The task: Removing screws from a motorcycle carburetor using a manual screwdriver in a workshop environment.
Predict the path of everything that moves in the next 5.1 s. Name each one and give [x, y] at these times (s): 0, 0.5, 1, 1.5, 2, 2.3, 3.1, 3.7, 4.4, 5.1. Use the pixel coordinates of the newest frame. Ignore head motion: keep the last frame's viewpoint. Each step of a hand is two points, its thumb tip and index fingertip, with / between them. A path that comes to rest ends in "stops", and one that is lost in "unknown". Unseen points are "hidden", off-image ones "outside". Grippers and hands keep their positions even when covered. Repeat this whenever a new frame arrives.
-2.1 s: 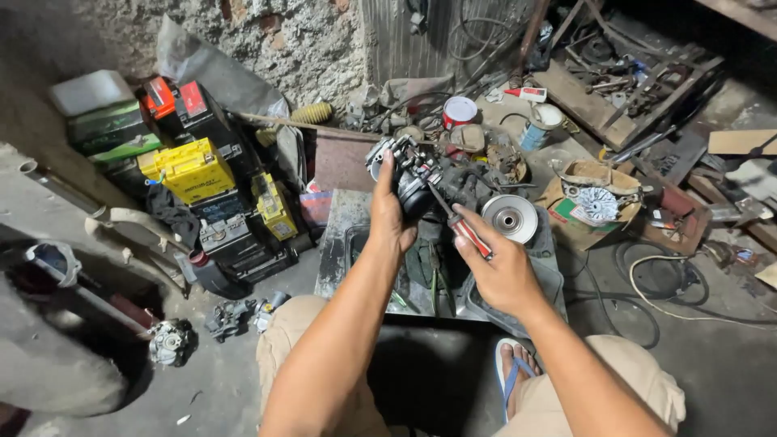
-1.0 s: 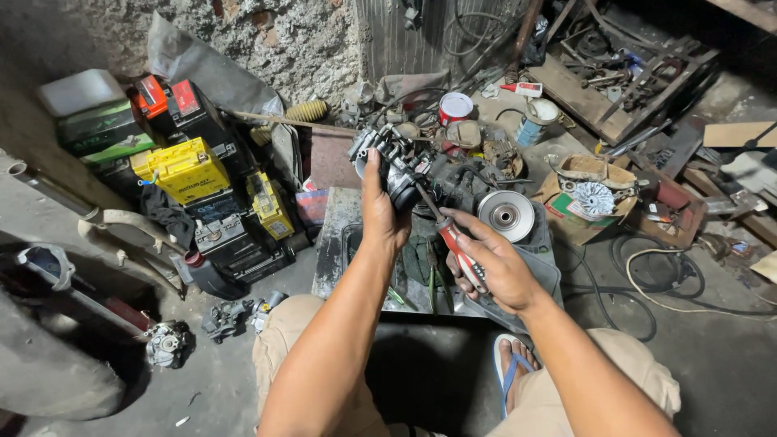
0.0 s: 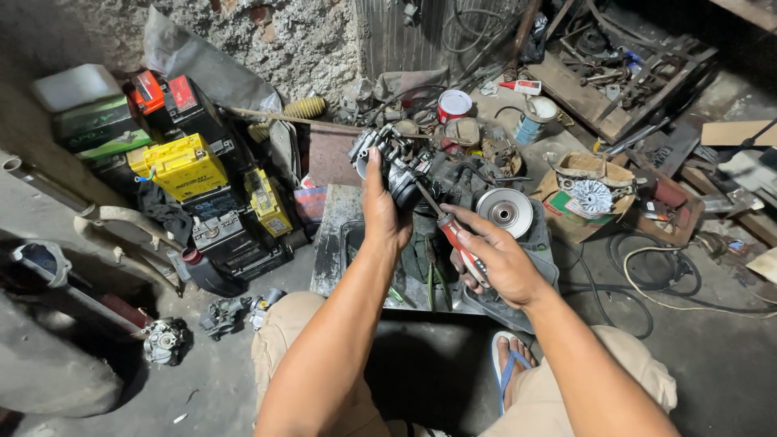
metal carburetor with black cap: [388, 163] [386, 162] [387, 157] [396, 160] [393, 159] [389, 157] [451, 166] [450, 179] [438, 183] [387, 170]
screwdriver with stars-and-stripes handle: [456, 237] [453, 236] [451, 244] [458, 241] [461, 238] [485, 213] [511, 181] [486, 193] [506, 178] [449, 215]
left hand: [375, 149]/[387, 151] [388, 145]/[388, 142] [378, 144]/[389, 140] [383, 152]/[385, 150] [383, 148]/[387, 149] [385, 133]/[380, 140] [421, 151]/[412, 155] [431, 154]/[444, 172] [423, 160]/[449, 180] [362, 146]/[392, 156]
right hand: [461, 232]/[446, 208] [460, 239]/[445, 214] [463, 236]/[443, 212] [467, 235]/[448, 209] [468, 231]/[449, 205] [474, 231]/[474, 224] [477, 174]/[491, 185] [438, 210]/[490, 179] [479, 187]/[492, 184] [445, 225]/[438, 198]

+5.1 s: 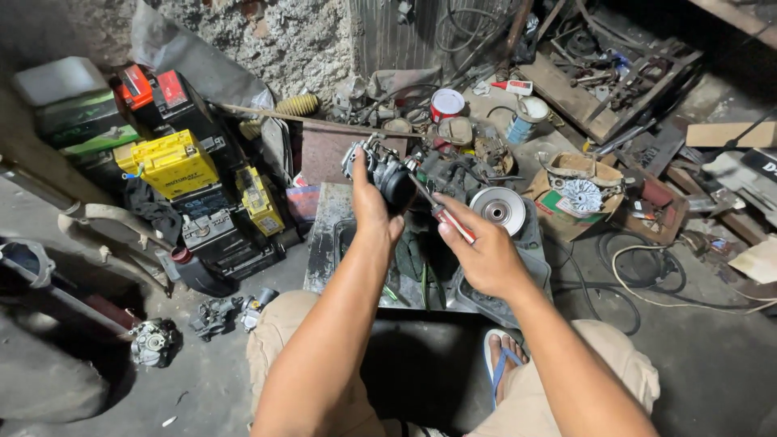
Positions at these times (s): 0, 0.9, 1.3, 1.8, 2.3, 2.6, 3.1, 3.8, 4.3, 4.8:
metal carburetor with black cap: [382, 170] [394, 167] [389, 168] [393, 155] [388, 150] [392, 150] [391, 163] [383, 171] stops
screwdriver with stars-and-stripes handle: [446, 215] [450, 217] [448, 222] [452, 238] [450, 233] [456, 234] [450, 220] [465, 209] [465, 206] [471, 207]
left hand: [358, 146]/[388, 155] [361, 141]/[399, 144] [355, 142]/[388, 143] [367, 145]/[383, 141] [368, 142]/[370, 137] [368, 150]/[364, 148] [383, 148]/[353, 164] [364, 173]/[360, 184] [357, 170]/[357, 184] [362, 172]/[364, 185]
right hand: [441, 225]/[434, 198] [452, 227]/[442, 201] [450, 228]/[441, 202] [464, 230]/[440, 203] [461, 224]/[438, 198] [460, 224]/[442, 199] [459, 232]/[446, 202] [486, 214]/[489, 208] [479, 218]/[494, 201] [507, 208]/[496, 208]

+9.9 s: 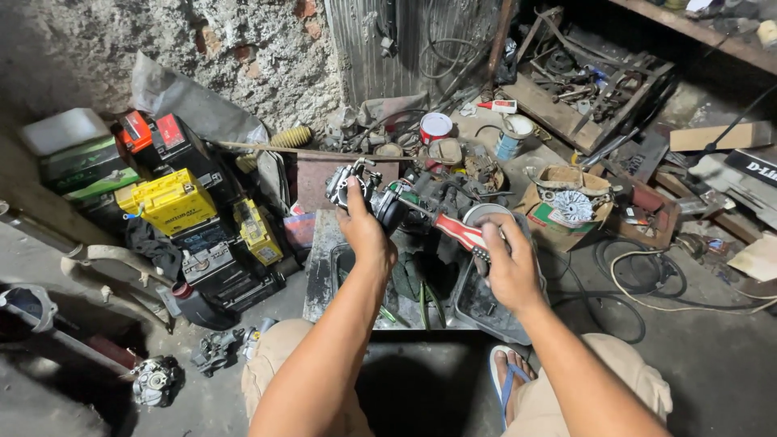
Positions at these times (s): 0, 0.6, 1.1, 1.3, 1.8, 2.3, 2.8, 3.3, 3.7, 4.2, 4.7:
right hand: [487, 224]/[475, 225] [498, 220]/[478, 224] [487, 225]/[486, 219] [473, 234]/[493, 212] [496, 223]/[486, 219] [502, 221]/[486, 223] [475, 232]/[487, 220] [479, 232]/[494, 214] [505, 222]/[485, 224] [477, 232]/[492, 217] [475, 234]/[496, 210]

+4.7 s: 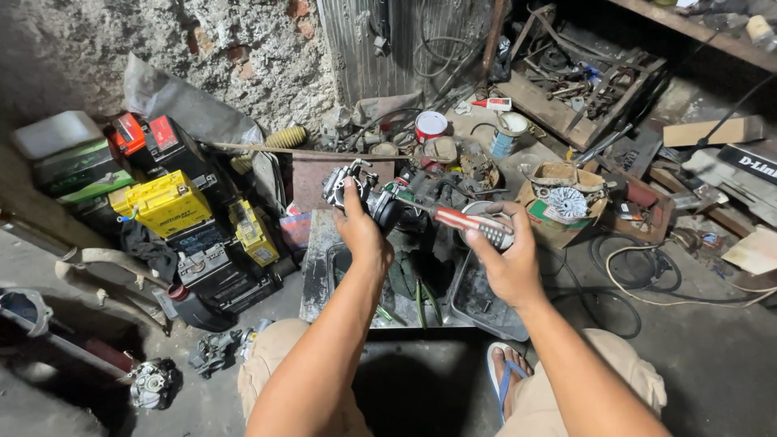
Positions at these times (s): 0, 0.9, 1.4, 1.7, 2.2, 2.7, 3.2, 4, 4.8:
right hand: [470, 231]/[490, 207] [478, 225]/[480, 217] [469, 231]/[488, 213] [484, 224]/[479, 214] [469, 231]/[490, 210] [480, 226]/[486, 210] [493, 220]/[488, 212] stops

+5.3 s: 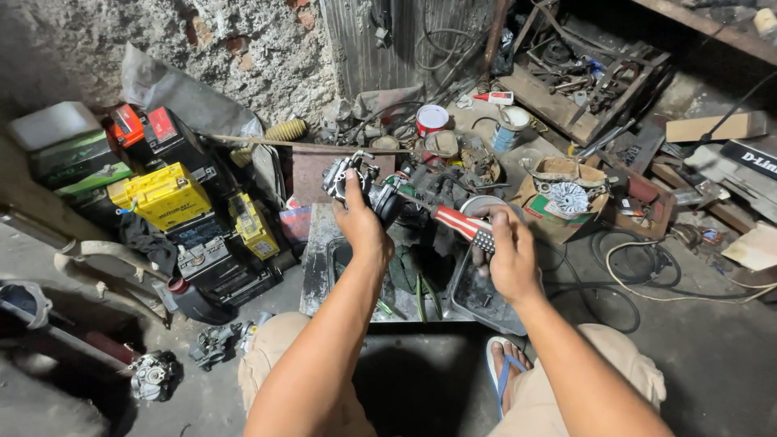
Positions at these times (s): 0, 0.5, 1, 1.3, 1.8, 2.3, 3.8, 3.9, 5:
right hand: [499, 214]/[475, 215] [471, 224]/[486, 207] [478, 222]/[489, 203] [478, 222]/[496, 204] [482, 219]/[489, 207] [490, 215]/[485, 215] [482, 223]/[488, 209] [468, 231]/[485, 211] [485, 220]/[487, 206]

